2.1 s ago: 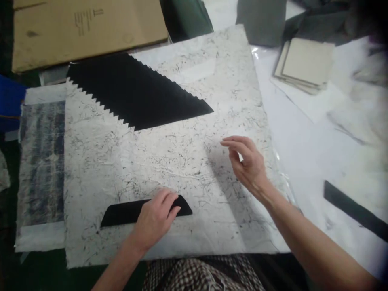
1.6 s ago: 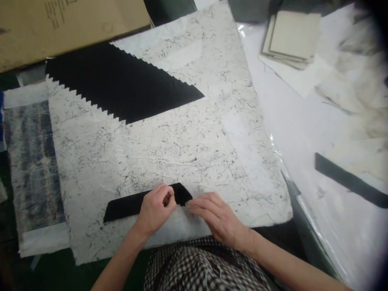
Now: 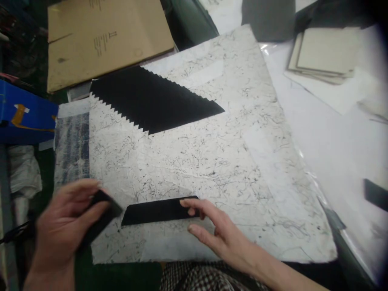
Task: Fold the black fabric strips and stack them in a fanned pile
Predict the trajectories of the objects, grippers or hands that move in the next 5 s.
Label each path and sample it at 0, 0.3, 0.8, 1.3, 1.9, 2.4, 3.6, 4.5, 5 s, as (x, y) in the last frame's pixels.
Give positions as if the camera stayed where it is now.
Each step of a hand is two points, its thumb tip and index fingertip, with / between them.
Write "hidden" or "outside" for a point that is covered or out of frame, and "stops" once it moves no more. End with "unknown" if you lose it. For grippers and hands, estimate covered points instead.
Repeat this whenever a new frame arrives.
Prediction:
black fabric strip: (97, 220) (176, 192) (196, 143) (189, 123) (185, 121) stops
black fabric strip: (160, 211) (160, 211) (160, 211) (160, 211) (160, 211) (160, 211) (160, 211) (161, 215) (109, 216)
left hand: (105, 205)/(92, 185) (194, 179)/(193, 167) (171, 149)/(170, 150) (163, 125)/(158, 134) (163, 124)/(158, 133) (163, 126)/(157, 135) (169, 205)/(169, 200) (183, 212)/(183, 216) (84, 207)/(109, 194)
right hand: (194, 228)/(187, 203) (198, 177)/(200, 180) (240, 127)/(238, 137) (227, 112)/(232, 116) (224, 109)/(229, 115) (226, 108)/(230, 114) (239, 171)/(240, 168) (208, 242)/(194, 227) (212, 239)/(196, 226)

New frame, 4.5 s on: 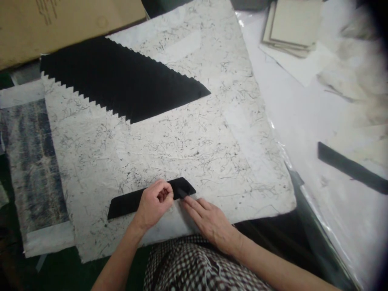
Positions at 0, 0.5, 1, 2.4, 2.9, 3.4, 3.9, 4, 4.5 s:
black fabric strip: (145, 200) (85, 212) hidden (171, 105) (170, 108) (170, 107) (175, 104) stops
black fabric strip: hidden (163, 191) (163, 191) (163, 191) (163, 191) (163, 191) (163, 191) (148, 197) (144, 200)
left hand: (170, 194)/(170, 197) (47, 207)/(82, 188) unknown
right hand: (196, 217)/(182, 206) (199, 214)/(184, 205) (188, 196)/(179, 172) (205, 88)/(210, 93) (208, 86)/(213, 92) (208, 88)/(213, 86) (222, 117)/(219, 108) (218, 145)/(212, 137) (192, 220)/(181, 211)

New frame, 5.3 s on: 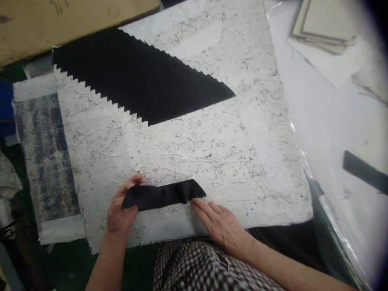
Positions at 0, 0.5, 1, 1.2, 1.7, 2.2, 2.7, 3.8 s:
black fabric strip: (162, 196) (119, 204) (103, 191) (187, 166) (204, 115) (196, 101) (194, 104) (198, 104)
left hand: (131, 195)/(136, 189) (73, 203)/(91, 193) (132, 181)/(108, 157) (195, 166)/(191, 145) (170, 129)/(167, 131) (165, 111)/(159, 123) (167, 113)/(160, 124) (197, 195)/(196, 189)
right hand: (208, 217)/(194, 206) (193, 211)/(182, 200) (194, 212)/(183, 180) (208, 167)/(198, 156) (251, 98)/(247, 109) (238, 91)/(240, 98) (239, 88)/(240, 97) (272, 123)/(277, 115)

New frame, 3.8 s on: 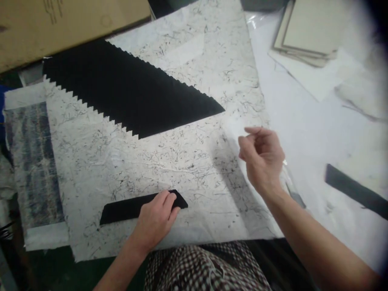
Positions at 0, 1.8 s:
right hand: (243, 140)/(248, 132) (142, 266)/(148, 195)

